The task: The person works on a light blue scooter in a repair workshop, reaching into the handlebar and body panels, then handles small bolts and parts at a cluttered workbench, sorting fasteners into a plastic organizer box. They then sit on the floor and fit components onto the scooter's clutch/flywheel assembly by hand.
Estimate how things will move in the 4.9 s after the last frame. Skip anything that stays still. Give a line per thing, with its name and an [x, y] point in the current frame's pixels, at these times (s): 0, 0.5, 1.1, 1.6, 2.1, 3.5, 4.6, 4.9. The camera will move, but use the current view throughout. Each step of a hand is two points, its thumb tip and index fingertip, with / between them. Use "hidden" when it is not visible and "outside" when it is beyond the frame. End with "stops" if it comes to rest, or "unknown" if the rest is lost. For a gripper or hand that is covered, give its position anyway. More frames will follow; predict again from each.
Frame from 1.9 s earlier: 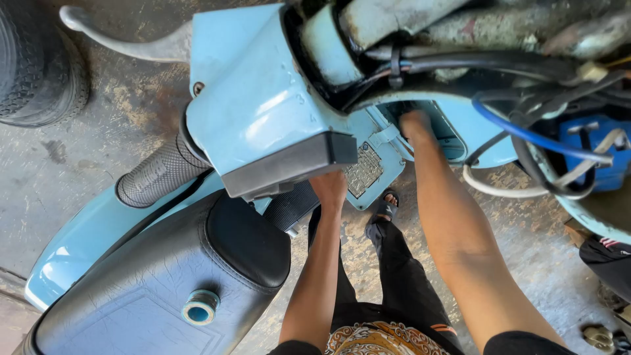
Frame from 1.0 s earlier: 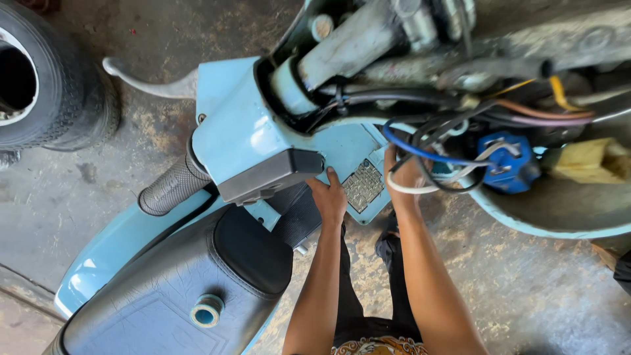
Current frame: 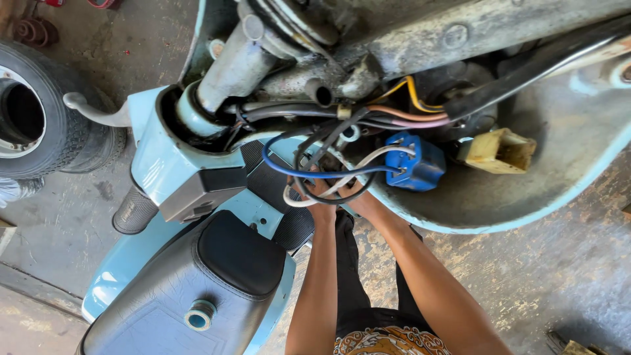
dark dirty rag: hidden hidden [354, 173] [354, 173] [354, 173] [354, 173] [354, 173] [382, 214]
small red plastic piece: hidden hidden hidden hidden [365, 149] outside hidden hidden
left hand: [317, 169]/[297, 165] [317, 167]/[294, 170] [310, 178]/[291, 177] [368, 199]/[344, 172] [323, 195]/[318, 182] outside outside/[258, 348] [364, 280]/[363, 269]
right hand: [421, 163]/[420, 168] [426, 162]/[425, 167] [415, 158]/[415, 161] [374, 164]/[376, 166] [369, 157]/[371, 156] outside [300, 329]/[292, 324] [381, 265]/[396, 237]

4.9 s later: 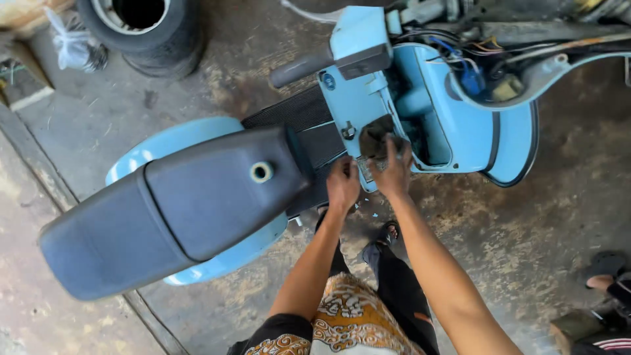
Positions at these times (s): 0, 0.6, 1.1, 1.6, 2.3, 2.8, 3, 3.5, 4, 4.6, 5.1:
light blue glovebox lid: [355, 113] [376, 134] [375, 141] [387, 141] [392, 134] [416, 152] [427, 160] [461, 186] hidden hidden hidden
dark dirty rag: [377, 138] [393, 194] [439, 219] [434, 231] hidden hidden hidden hidden hidden hidden hidden
left hand: [353, 162]/[353, 160] [361, 156]/[348, 152] [355, 152]/[349, 148] [377, 143]/[373, 144] [384, 134]/[380, 136] [412, 120]/[411, 123] [413, 121]/[413, 129] [441, 222]/[459, 240] outside outside outside
right hand: [369, 160]/[388, 136] [407, 196]/[425, 198] [445, 230]/[456, 227] [440, 236]/[452, 224] [423, 158]/[425, 148] [457, 190]/[456, 179] [455, 198]/[455, 187] [498, 308]/[474, 279] outside/[608, 272] outside outside

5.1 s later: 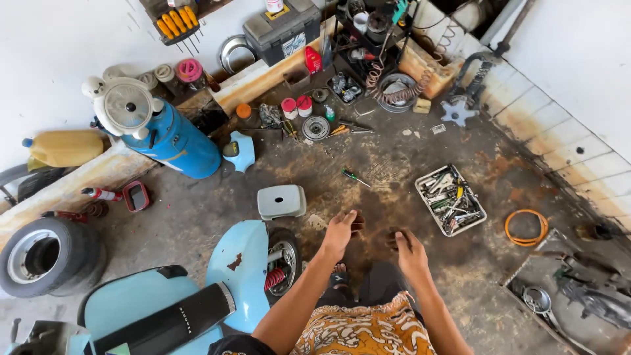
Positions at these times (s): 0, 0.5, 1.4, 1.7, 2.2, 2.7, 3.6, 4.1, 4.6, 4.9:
left hand: [352, 212]/[359, 216] [334, 161]/[341, 159] [297, 96]/[302, 99] [280, 66]/[285, 70] [285, 72]/[290, 75] [290, 71]/[294, 74] [283, 73]/[288, 76] [278, 77]/[284, 80] [275, 73]/[277, 81] [280, 67]/[280, 72]
right hand: [399, 235]/[392, 231] [383, 130]/[378, 134] [342, 84]/[341, 89] [335, 64]/[334, 69] [324, 52]/[322, 56] [312, 61]/[309, 65] [295, 66]/[295, 71] [299, 71]/[297, 75] [298, 71]/[297, 74] [294, 63]/[293, 66]

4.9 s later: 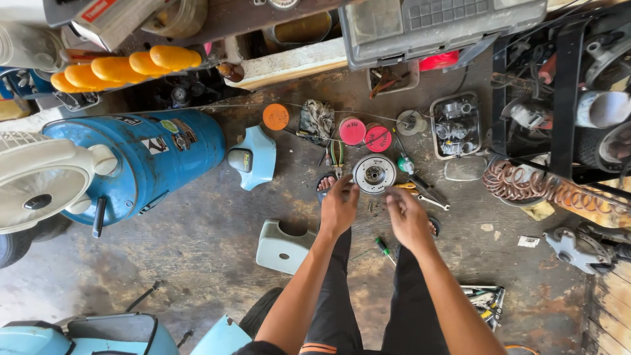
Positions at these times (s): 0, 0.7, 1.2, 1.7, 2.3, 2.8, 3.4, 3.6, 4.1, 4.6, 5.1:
translucent plastic tub with brushes: [392, 77] [392, 77] [388, 87] [390, 92] [390, 92] [387, 92] [391, 103] [414, 105] stops
small silver carburetor: [456, 147] [456, 147] [456, 147] [456, 147] [456, 147] [456, 147] [456, 147] [456, 147] [456, 147] [456, 162] [456, 190]
carburetor with round cap: [449, 131] [449, 131] [449, 131] [449, 131] [449, 131] [449, 131] [449, 131] [449, 131] [449, 131] [464, 122] [463, 127]
left hand: [358, 188]/[354, 178] [367, 96]/[363, 97] [366, 98]/[360, 92] [366, 104]/[362, 97] [366, 106]/[361, 99] [361, 97]/[357, 90] [365, 99]/[357, 93] [365, 103]/[359, 98] [431, 135]/[422, 135] [463, 149]/[469, 132] [464, 145]/[467, 138]
right hand: [389, 198]/[384, 190] [405, 94]/[411, 90] [406, 102]/[417, 94] [411, 104]/[417, 98] [417, 100]/[416, 97] [419, 102]/[413, 96] [418, 111]/[414, 104] [428, 120]/[428, 117] [474, 145]/[475, 150] [465, 169]/[476, 148] [466, 192]/[466, 182]

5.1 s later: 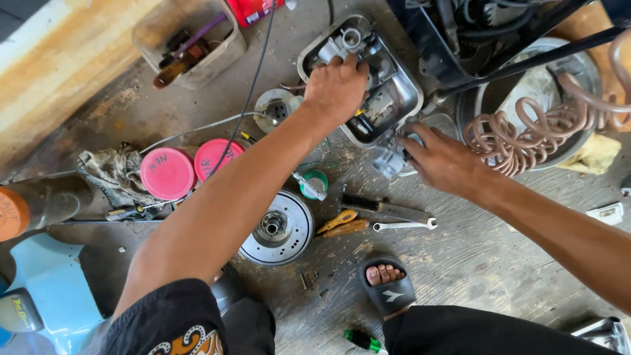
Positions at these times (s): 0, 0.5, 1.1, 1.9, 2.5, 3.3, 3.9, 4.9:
small silver carburetor: [391, 158] [393, 176] [385, 125] [375, 115] stops
carburetor with round cap: [361, 84] [359, 72] [326, 45] [323, 48] [308, 51] [339, 47] [335, 47] [303, 44]
carburetor with yellow fitting: [342, 44] [342, 44] [342, 44] [350, 73] [342, 59] [347, 87] [338, 67] [338, 67]
left hand: [356, 87]/[352, 75] [354, 79]/[351, 56] [324, 53]/[307, 40] [320, 54]/[299, 48] [303, 41]/[293, 39] [330, 56]/[320, 37] [328, 68]/[324, 24] [297, 138]/[294, 112]
right hand: [411, 153]/[399, 138] [424, 163]/[401, 154] [418, 123]/[392, 111] [361, 73]/[366, 42] [372, 54]/[374, 58] [363, 82]/[363, 57] [360, 134]/[360, 101] [299, 138]/[299, 125]

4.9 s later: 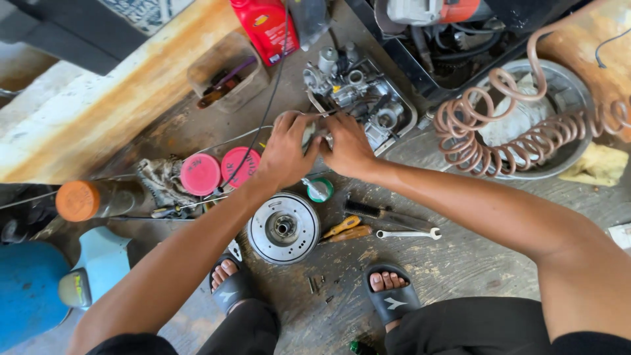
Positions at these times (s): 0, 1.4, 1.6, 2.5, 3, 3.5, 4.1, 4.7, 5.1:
left hand: [319, 141]/[317, 117] [286, 125]/[290, 132] [288, 121]/[294, 128] [231, 103]/[273, 127] outside outside outside unknown
right hand: [321, 142]/[322, 130] [291, 132]/[280, 117] [294, 129]/[283, 112] [280, 95]/[267, 65] [402, 17]/outside outside unknown

